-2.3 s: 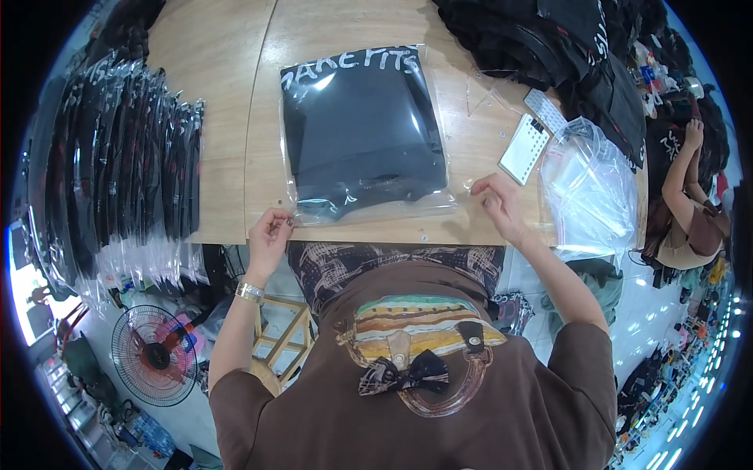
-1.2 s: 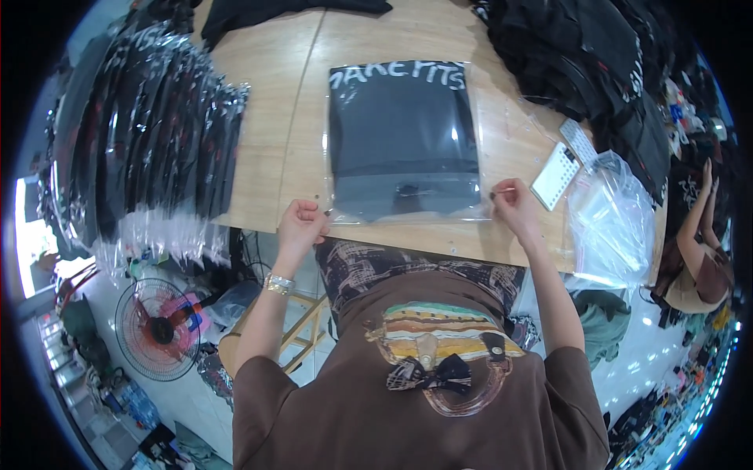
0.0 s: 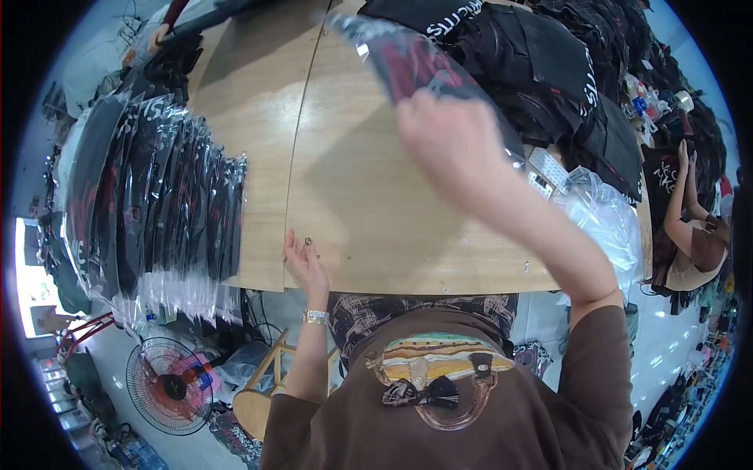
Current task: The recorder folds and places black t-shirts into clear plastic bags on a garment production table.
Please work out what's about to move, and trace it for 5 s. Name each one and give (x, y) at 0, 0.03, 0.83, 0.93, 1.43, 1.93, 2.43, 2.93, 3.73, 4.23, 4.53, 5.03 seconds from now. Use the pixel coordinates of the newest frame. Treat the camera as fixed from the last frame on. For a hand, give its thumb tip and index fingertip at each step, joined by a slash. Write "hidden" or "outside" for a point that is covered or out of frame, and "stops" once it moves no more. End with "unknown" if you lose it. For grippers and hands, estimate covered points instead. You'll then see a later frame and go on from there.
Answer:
black t-shirt in clear plastic bag: (433, 80) (435, 97) (448, 205) (524, 261) (613, 389) (558, 364) (558, 364) (558, 364) (558, 364) hidden hidden hidden
clear plastic bag: hidden hidden hidden hidden hidden (595, 248) (595, 248) (597, 255) (632, 224) (483, 200) (492, 214) (501, 211)
left hand: (308, 241)/(292, 230) (308, 241)/(291, 230) (312, 200)/(303, 190) (311, 195)/(311, 195) (399, 177)/(398, 176) (409, 190)/(408, 185) (572, 288)/(579, 285) (580, 272)/(580, 269) (652, 151)/(647, 155) (372, 189)/(377, 196) (387, 222)/(386, 220) (390, 190)/(369, 169)
right hand: (436, 140)/(433, 131) (422, 164)/(420, 155) (453, 199)/(453, 207) (500, 220)/(501, 226) (640, 409)/(639, 406) (526, 372)/(525, 374) (589, 290)/(583, 297) (598, 300)/(588, 296) (599, 288)/(607, 289) (620, 218)/(627, 214) (545, 90)/(533, 94) (540, 84)/(528, 90)

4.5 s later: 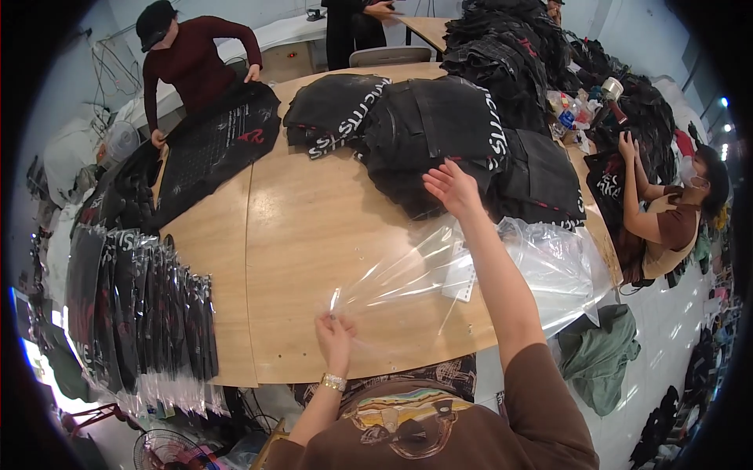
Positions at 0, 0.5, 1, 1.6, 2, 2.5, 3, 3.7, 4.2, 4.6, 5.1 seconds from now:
folded black t-shirt with white lettering: (447, 121) (447, 121) (448, 120) (442, 142) (444, 163) (320, 291) (306, 294) (291, 272) (287, 267) (290, 267) (300, 293)
clear plastic bag: (418, 294) (374, 271) stops
left hand: (334, 318)/(335, 316) (325, 293)/(304, 280) (345, 279)/(326, 266) (399, 124)/(381, 113) (406, 133)/(395, 130) (284, 322)/(279, 329) (314, 339)/(311, 333) (305, 305)/(298, 303) (285, 296)/(279, 282) (284, 286)/(278, 270) (312, 355)/(306, 331)
right hand: (445, 158)/(438, 165) (442, 152)/(434, 162) (431, 144)/(429, 155) (459, 198)/(461, 192) (468, 223)/(469, 217) (377, 283)/(382, 276) (359, 335)/(349, 320) (320, 291)/(322, 274) (309, 271)/(308, 262) (304, 262)/(306, 255) (369, 321)/(362, 312)

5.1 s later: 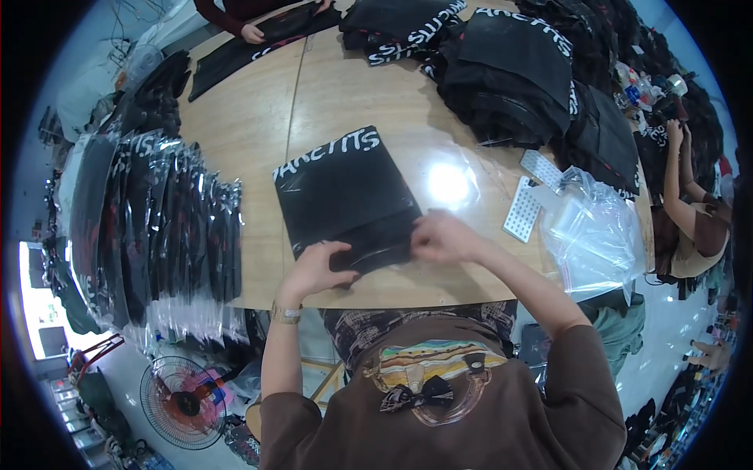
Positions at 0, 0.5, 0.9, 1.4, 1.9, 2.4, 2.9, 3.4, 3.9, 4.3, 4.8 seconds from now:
folded black t-shirt with white lettering: (347, 206) (358, 207) (367, 209) (384, 227) (370, 226) stops
clear plastic bag: (441, 188) (450, 188) (465, 182) (535, 128) (344, 120) (346, 113) (340, 91) (307, 146) (345, 173) (350, 167) (359, 145)
right hand: (423, 245)/(415, 234) (477, 147)/(489, 146) (468, 187)/(471, 183) (405, 103)/(384, 80) (277, 28)/(259, 22) (297, 88)/(275, 85) (295, 32)/(271, 34) (372, 145)/(380, 107) (423, 186)/(426, 188) (420, 182)/(429, 193) (387, 175)/(376, 204)

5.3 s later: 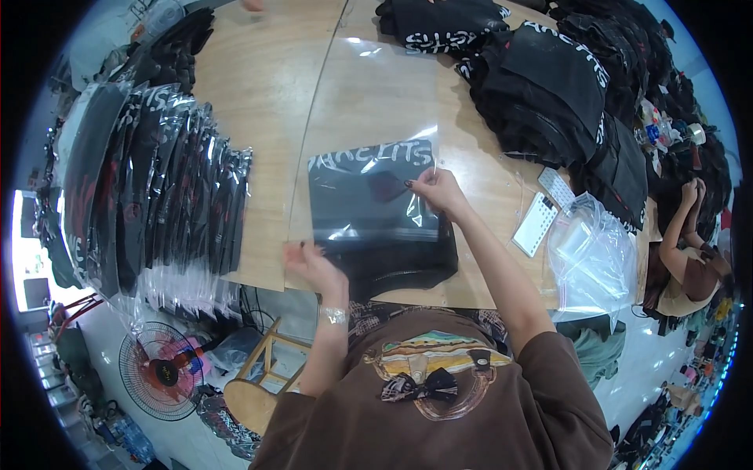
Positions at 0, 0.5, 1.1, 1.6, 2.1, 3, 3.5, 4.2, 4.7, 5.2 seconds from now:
clear plastic bag: (374, 141) (367, 165) (364, 150) (371, 109) (385, 105) (384, 109) (380, 110) (366, 109) (365, 104) (378, 105)
left hand: (305, 242)/(291, 241) (389, 217)/(388, 210) (388, 188)/(391, 184) (320, 191)/(317, 173) (342, 137)/(340, 117) (329, 148)/(330, 121) (319, 173)/(321, 155) (320, 178)/(320, 154) (327, 173)/(311, 163) (329, 174)/(312, 169)
right hand: (410, 183)/(418, 186) (429, 204)/(430, 208) (436, 185)/(445, 161) (428, 155)/(430, 164) (457, 144)/(460, 145) (446, 173)/(445, 176) (436, 174)/(449, 157) (340, 164)/(340, 162) (417, 133)/(432, 109) (451, 153)/(447, 153)

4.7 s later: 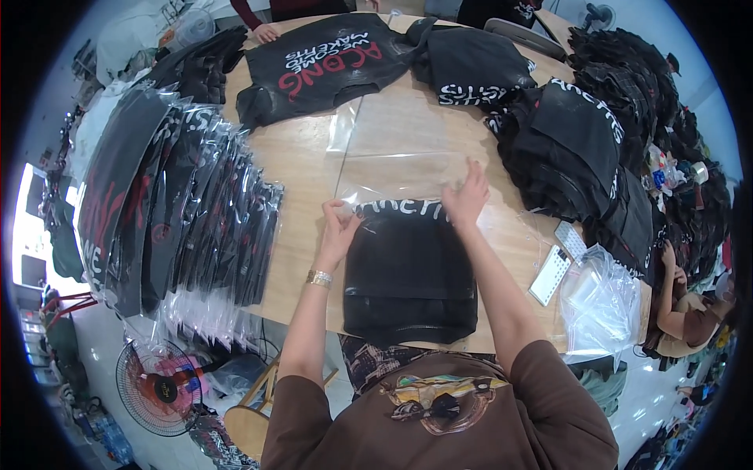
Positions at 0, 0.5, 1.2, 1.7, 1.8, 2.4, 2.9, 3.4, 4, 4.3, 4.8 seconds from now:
folded black t-shirt with white lettering: (409, 268) (414, 274) (417, 275) (411, 267) (410, 267) (410, 276) (414, 277) (411, 284) (411, 286) (421, 272) (428, 254)
clear plastic bag: (402, 153) (412, 154) (422, 176) (412, 168) (411, 168) (417, 182) (413, 189) (418, 205) (416, 202) (420, 202) (425, 187)
left hand: (361, 216)/(345, 204) (360, 216)/(343, 209) (374, 217)/(365, 219) (355, 211)/(347, 217) (354, 212)/(345, 217) (355, 226)/(349, 222) (356, 226)/(351, 236) (344, 255)/(346, 263) (345, 260)/(343, 270) (353, 266)/(350, 274) (359, 247)/(359, 254)
right hand: (448, 184)/(463, 163) (476, 204)/(472, 205) (474, 218)/(477, 220) (462, 207)/(463, 215) (459, 209)/(462, 218) (469, 225)/(470, 219) (470, 218)/(470, 230) (477, 264)/(476, 272) (475, 262)/(477, 273) (486, 264)/(486, 274) (436, 279)/(433, 270)

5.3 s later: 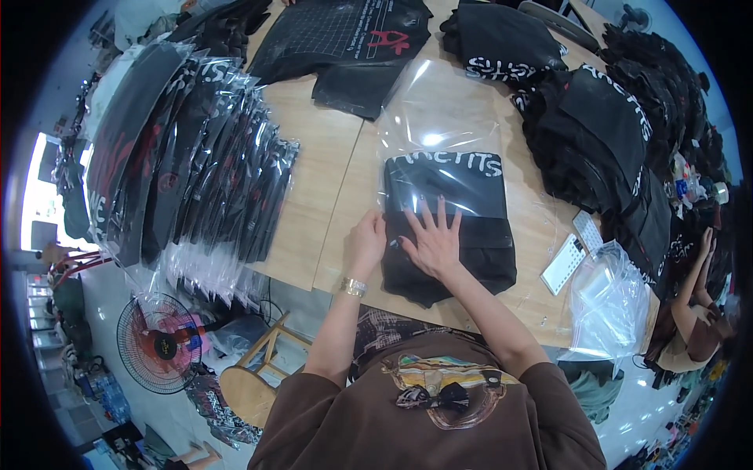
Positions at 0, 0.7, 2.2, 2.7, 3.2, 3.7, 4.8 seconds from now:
folded black t-shirt with white lettering: (447, 223) (431, 216) (441, 212) (451, 155) (456, 184) stops
clear plastic bag: (441, 141) (423, 153) (440, 184) (449, 162) (452, 194) (455, 196) (446, 198)
thin adhesive backing strip: hidden hidden hidden hidden (464, 277) (461, 277) (653, 350)
left hand: (379, 217)/(378, 225) (359, 224)/(360, 229) (372, 242)/(377, 251) (379, 225)/(382, 233) (392, 269)/(386, 276) (385, 266)/(388, 278) (363, 267)/(362, 277)
right hand: (405, 239)/(410, 206) (500, 215)/(496, 209) (507, 244)/(505, 252) (514, 228)/(513, 233) (435, 275)/(435, 269) (397, 279)/(398, 275) (679, 349)/(679, 347)

